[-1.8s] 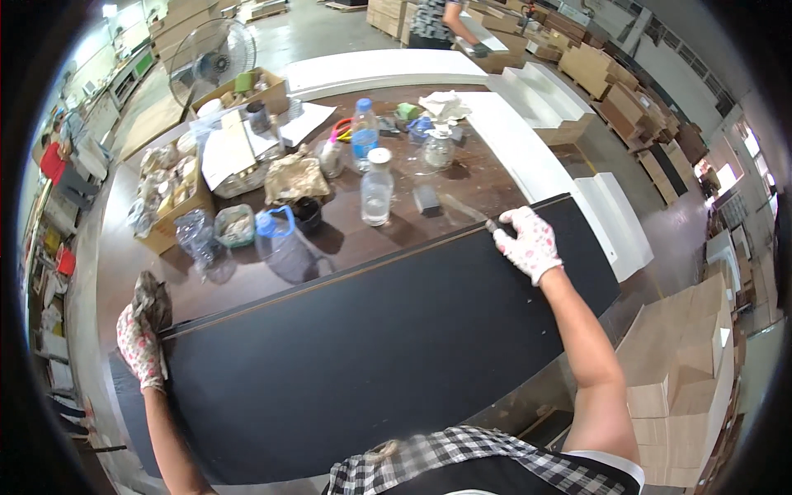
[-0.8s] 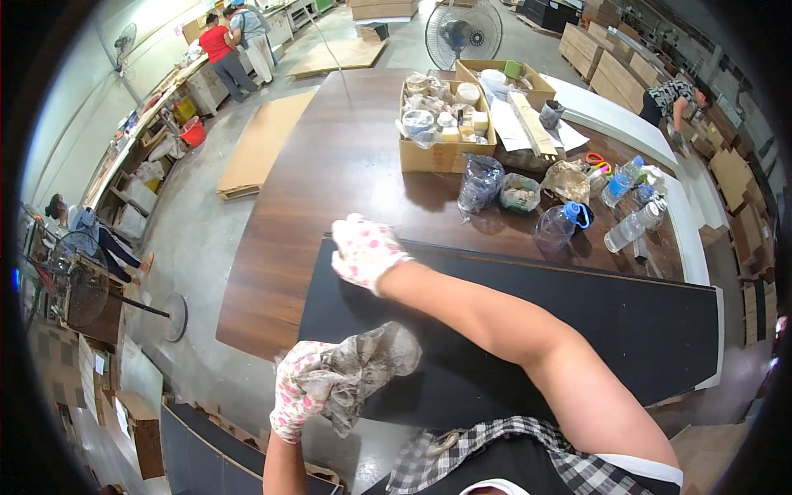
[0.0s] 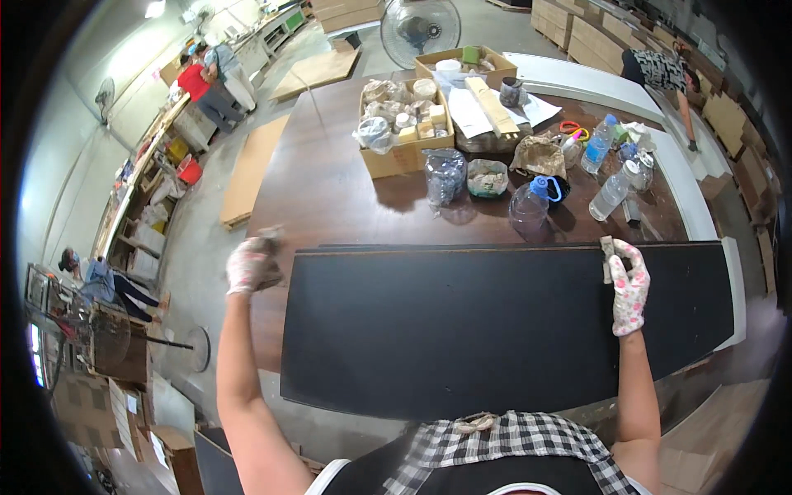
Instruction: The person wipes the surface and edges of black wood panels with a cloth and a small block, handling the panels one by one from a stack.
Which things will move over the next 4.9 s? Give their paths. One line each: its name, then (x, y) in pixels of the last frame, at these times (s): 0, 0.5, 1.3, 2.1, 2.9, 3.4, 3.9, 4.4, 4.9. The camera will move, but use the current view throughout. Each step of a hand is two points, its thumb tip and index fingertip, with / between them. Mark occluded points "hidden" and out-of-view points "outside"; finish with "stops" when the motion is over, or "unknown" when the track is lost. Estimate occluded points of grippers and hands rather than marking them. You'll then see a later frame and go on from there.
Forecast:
dirty grey cloth: (266, 257) (355, 248) (667, 228) (702, 311) (703, 306) (680, 286) (668, 291) (620, 295) (579, 320)
small sanding block: (608, 257) (657, 291) (714, 334) (727, 287) (723, 332) (722, 330) (714, 336) (682, 349) hidden
long black wood panel: (501, 328) (501, 328) (501, 328) (501, 328) (501, 328) (541, 287) (554, 286) (564, 274) (569, 273)
left hand: (261, 244)/(265, 240) (346, 251)/(350, 244) (669, 227)/(664, 223) (696, 313)/(698, 308) (700, 302)/(697, 301) (679, 270)/(676, 265) (667, 276)/(664, 268) (612, 278)/(614, 272) (566, 310)/(567, 306)
right hand: (608, 257)/(609, 243) (658, 293)/(663, 277) (713, 340)/(720, 329) (726, 291)/(726, 281) (720, 337)/(725, 327) (717, 335)/(724, 329) (709, 341)/(715, 335) (675, 358)/(682, 350) (642, 376)/(649, 368)

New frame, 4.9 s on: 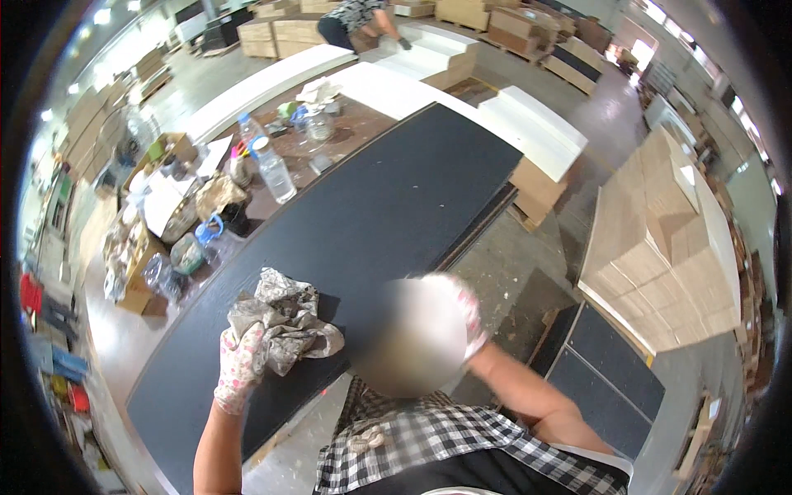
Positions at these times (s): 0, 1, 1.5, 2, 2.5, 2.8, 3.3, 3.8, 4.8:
dirty grey cloth: (287, 319) (283, 487) (294, 494) outside (307, 493) (317, 492) (304, 494) (304, 482) (416, 264)
small sanding block: hidden hidden outside outside (244, 467) (218, 485) (218, 481) (296, 415) (539, 156)
long black wood panel: (328, 260) (316, 276) stops
left hand: (259, 325)/(266, 318) (277, 479)/(284, 486) outside/(267, 484) (282, 492)/(283, 483) (285, 486)/(294, 483) (301, 482)/(302, 472) (282, 485)/(288, 482) (288, 477)/(294, 467) (383, 265)/(363, 237)
right hand: (411, 307)/(414, 293) (268, 459)/(258, 443) outside outside (253, 477)/(239, 467) outside/(215, 484) (233, 491)/(220, 481) (293, 430)/(298, 416) (528, 157)/(532, 156)

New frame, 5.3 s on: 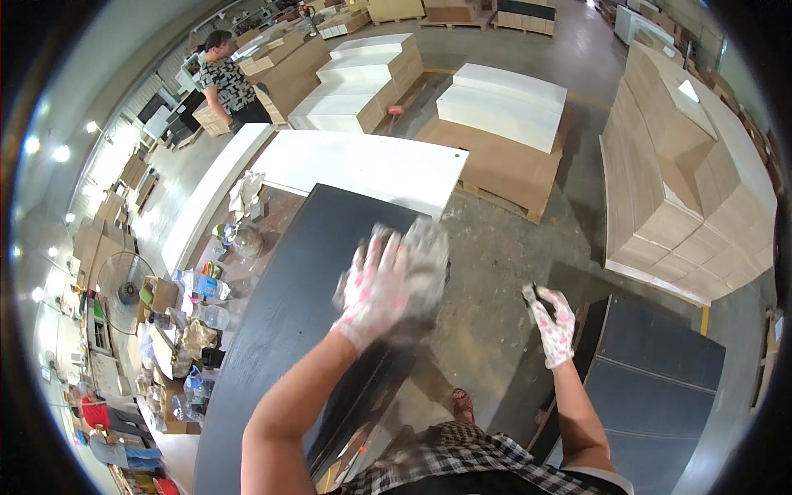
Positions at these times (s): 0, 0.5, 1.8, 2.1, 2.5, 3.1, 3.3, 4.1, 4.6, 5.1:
dirty grey cloth: (415, 270) (397, 303) outside outside outside (154, 458) (157, 430) (165, 484) (151, 374) (228, 189)
small sanding block: (535, 301) (512, 296) (213, 365) (222, 388) (182, 398) (118, 291) (127, 279) (116, 299) (251, 102) (309, 143)
long black wood panel: (297, 346) (297, 346) (311, 374) (325, 397) (316, 396) (227, 373) (228, 361) (247, 367) (248, 313) (274, 332)
left hand: (409, 283)/(400, 243) (394, 346)/(378, 300) outside outside outside (135, 453)/(116, 435) (149, 441)/(132, 427) (157, 488)/(140, 486) (147, 382)/(122, 375) (214, 205)/(203, 192)
right hand: (533, 305)/(539, 292) (514, 304)/(514, 287) (210, 367)/(195, 350) (221, 390)/(203, 368) (190, 403)/(166, 377) (119, 302)/(97, 270) (125, 283)/(106, 249) (117, 307)/(99, 269) (251, 89)/(274, 67) (300, 136)/(307, 126)

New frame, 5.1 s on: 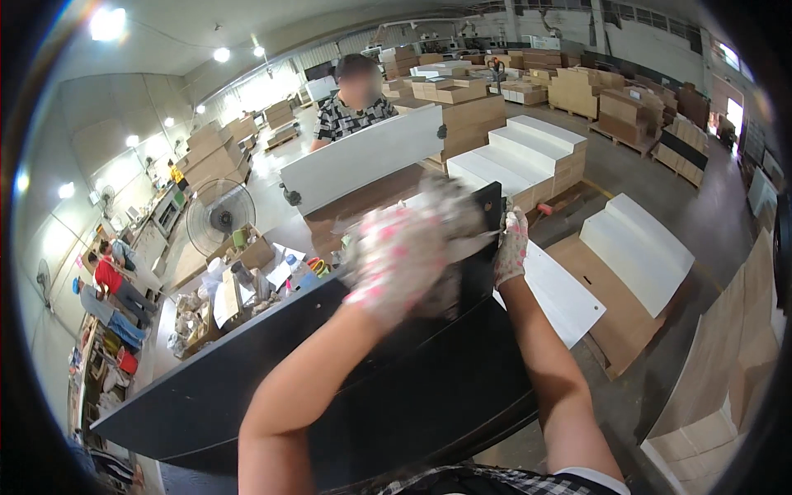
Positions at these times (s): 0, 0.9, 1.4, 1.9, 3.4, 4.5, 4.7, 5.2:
dirty grey cloth: (448, 235) (292, 354) (106, 443) (132, 449) outside outside outside outside
small sanding block: (507, 223) (320, 251) (329, 251) (339, 250) (412, 479) outside outside outside
long black wood panel: (353, 346) (245, 399) (171, 423) (170, 424) outside (295, 490) stops
left hand: (426, 240)/(419, 220) (250, 364)/(235, 330) (120, 438)/(110, 435) (137, 440)/(121, 434) outside outside outside outside
right hand: (506, 214)/(511, 204) (349, 264)/(353, 202) (381, 195)/(388, 150) (364, 280)/(333, 260) (409, 467)/(403, 465) outside outside outside

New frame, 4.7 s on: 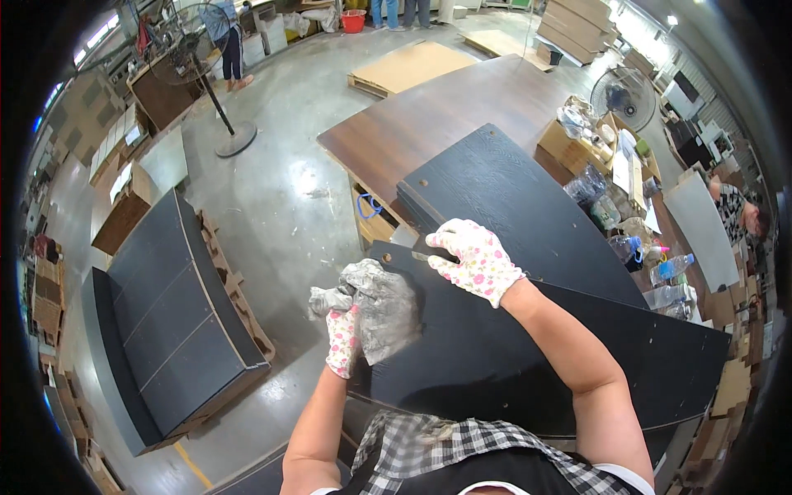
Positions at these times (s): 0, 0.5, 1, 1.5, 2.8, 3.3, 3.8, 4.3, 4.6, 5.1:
dirty grey cloth: (381, 307) (388, 310) (378, 310) (358, 305) (277, 281) (165, 312) (158, 350) (193, 297) (220, 282) (267, 228)
small sanding block: (432, 251) (406, 242) (415, 240) (609, 314) (574, 441) (403, 286) (313, 229) (348, 237) (341, 232) (361, 236)
long black wood panel: (538, 353) (539, 349) (538, 350) (550, 361) (640, 358) (469, 103) (293, 118) (330, 111) (370, 136) (396, 110)
left hand: (357, 300)/(356, 288) (357, 305)/(357, 293) (354, 302)/(355, 296) (339, 293)/(343, 283) (277, 269)/(287, 247) (160, 297)/(166, 274) (151, 322)/(154, 310) (174, 284)/(182, 273) (204, 271)/(204, 263) (295, 219)/(291, 217)
right hand: (432, 259)/(431, 240) (408, 253)/(407, 235) (424, 254)/(424, 237) (616, 323)/(613, 298) (575, 446)/(583, 426) (416, 299)/(401, 265) (322, 232)/(315, 218) (353, 240)/(353, 232) (350, 239)/(349, 226) (365, 246)/(367, 230)

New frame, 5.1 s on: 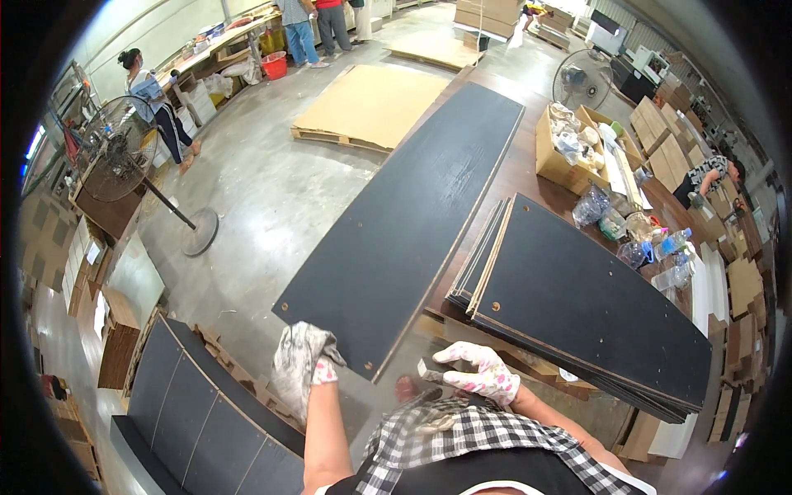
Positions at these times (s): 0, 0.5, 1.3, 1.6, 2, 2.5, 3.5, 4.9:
dirty grey cloth: (299, 361) (296, 358) (313, 358) (318, 324) (325, 298) (310, 293) (403, 312) (512, 318)
small sanding block: (434, 370) (441, 363) (389, 323) (389, 315) (382, 306) (561, 340) (506, 293) (560, 210)
long black wood panel: (415, 217) (413, 214) (418, 188) (412, 191) (417, 180) (431, 171) stops
left hand: (323, 340)/(318, 340) (316, 347)/(311, 348) (344, 348)/(336, 347) (346, 322)/(338, 319) (351, 293)/(347, 291) (329, 286)/(326, 286) (376, 345)/(371, 331) (496, 303)/(519, 279)
right hand: (445, 380)/(437, 361) (452, 369)/(445, 351) (398, 328)/(393, 317) (398, 320)/(394, 307) (395, 319)/(394, 302) (570, 354)/(565, 332) (517, 299)/(508, 282) (566, 218)/(568, 205)

